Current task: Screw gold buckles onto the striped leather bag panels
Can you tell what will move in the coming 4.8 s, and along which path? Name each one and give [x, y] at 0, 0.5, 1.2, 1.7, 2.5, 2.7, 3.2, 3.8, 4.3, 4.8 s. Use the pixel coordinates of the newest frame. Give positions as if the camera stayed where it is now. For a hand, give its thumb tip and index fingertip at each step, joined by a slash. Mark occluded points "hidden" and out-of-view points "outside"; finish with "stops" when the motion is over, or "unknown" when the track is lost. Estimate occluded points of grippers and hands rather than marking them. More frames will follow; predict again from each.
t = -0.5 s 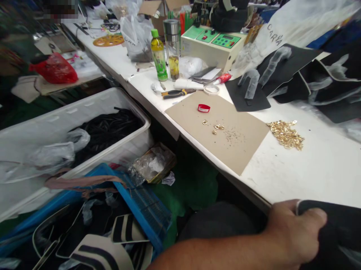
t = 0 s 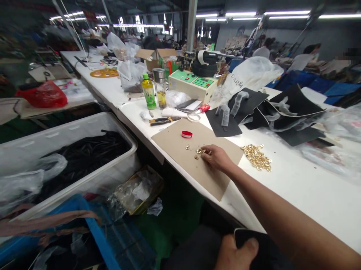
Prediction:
striped leather bag panel: [257, 248] [275, 260] outside outside outside outside hidden hidden outside outside
gold buckle: [202, 151] [203, 151] outside outside outside outside hidden hidden hidden hidden
right hand: [203, 154]/[199, 150] [204, 149]/[203, 151] outside outside outside unknown

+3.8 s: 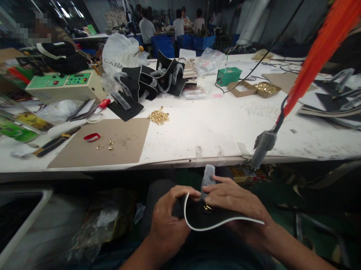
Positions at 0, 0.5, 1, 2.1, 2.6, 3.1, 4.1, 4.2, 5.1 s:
striped leather bag panel: [212, 216] [201, 183] [196, 180] [195, 172] [198, 160] [199, 157] [199, 159] [199, 159] [195, 183]
left hand: [197, 209]/[195, 197] [191, 178]/[185, 169] [191, 153]/[189, 148] [192, 153]/[193, 148] [192, 154]/[191, 147] [192, 153]/[191, 146] [192, 154]/[191, 147] [192, 154]/[191, 147] [196, 157]/[193, 150]
right hand: [216, 218]/[205, 205] [199, 175]/[198, 175] [196, 152]/[197, 153] [231, 136]/[230, 135] [260, 112]/[261, 112] [256, 113]/[259, 113] [258, 121]/[257, 124] [258, 120]/[258, 124] [234, 151]/[235, 151]

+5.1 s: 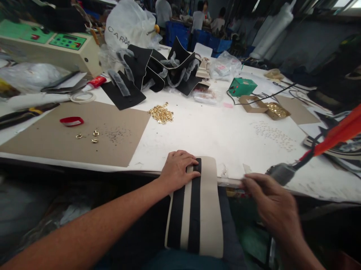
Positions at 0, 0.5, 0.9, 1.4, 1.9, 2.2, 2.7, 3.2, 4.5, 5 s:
gray electric screwdriver: [280, 175] [280, 175] [280, 175] [280, 175] [280, 175] [280, 175] [274, 175] [238, 143] [231, 149] [233, 151]
right hand: [250, 183]/[247, 180] [199, 168]/[197, 171] [199, 168]/[198, 170] [198, 168]/[200, 171] [199, 166]/[200, 168] [228, 175]/[230, 179] [256, 172]/[257, 179] [211, 143]/[216, 151] [203, 154]/[209, 158] [204, 157]/[210, 158]

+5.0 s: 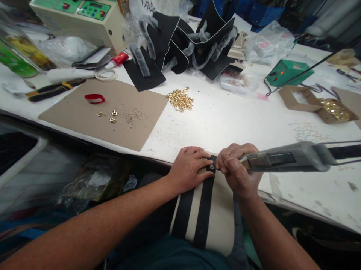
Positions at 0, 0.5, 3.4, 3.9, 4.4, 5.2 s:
striped leather bag panel: [204, 206] [204, 208] hidden hidden [143, 196] [198, 189]
gold buckle: [114, 113] [114, 113] [114, 113] [107, 122] [143, 111] [203, 189]
gray electric screwdriver: [275, 160] [269, 157] hidden hidden hidden [328, 210]
right hand: [227, 158]/[233, 160] [222, 158]/[229, 163] [103, 117]/[108, 121] [100, 121]/[106, 124] [125, 113]/[141, 115] [210, 199]/[207, 200]

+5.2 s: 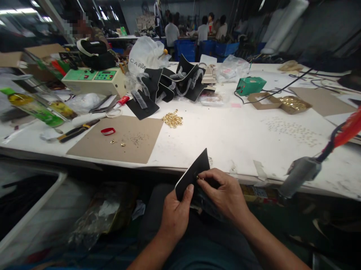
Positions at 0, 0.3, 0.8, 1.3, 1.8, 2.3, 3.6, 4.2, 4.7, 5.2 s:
striped leather bag panel: [193, 176] [194, 177] [191, 179] [193, 194] [197, 230] [215, 246] [200, 191] [200, 194] [202, 177] [204, 165]
gold buckle: [197, 177] [200, 177] [195, 176] [195, 186] [200, 230] [214, 226] hidden hidden hidden hidden
left hand: [193, 185]/[194, 180] [195, 186]/[197, 182] [191, 190]/[194, 183] [176, 254]/[192, 189] [187, 215]/[168, 186] [212, 248]/[215, 230] [198, 164]/[197, 159] [200, 162]/[201, 156] stops
right hand: [201, 180]/[199, 181] [204, 179]/[201, 180] [199, 179]/[196, 179] [193, 221]/[200, 186] [214, 252]/[203, 227] [229, 248]/[213, 224] [203, 162]/[205, 164] [203, 159]/[206, 160] [321, 156]/[313, 165] [287, 128]/[291, 129]

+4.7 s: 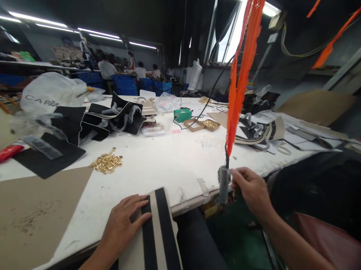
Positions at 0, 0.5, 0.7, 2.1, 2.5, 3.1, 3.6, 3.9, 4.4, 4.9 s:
striped leather bag panel: [153, 234] [155, 214] [155, 213] [149, 264] outside [146, 269] [147, 269] [149, 263] stops
gray electric screwdriver: [224, 184] [224, 184] [224, 184] [224, 184] [224, 184] [224, 184] [224, 184] [224, 184] [221, 183] [154, 179]
right hand: [228, 170]/[228, 176] [213, 146]/[216, 145] [214, 147]/[216, 147] [219, 184]/[220, 182] [147, 210]/[148, 215] [148, 212]/[149, 216] [149, 206]/[152, 208] [200, 196]/[206, 196] [208, 183]/[213, 188] [133, 191]/[144, 195]

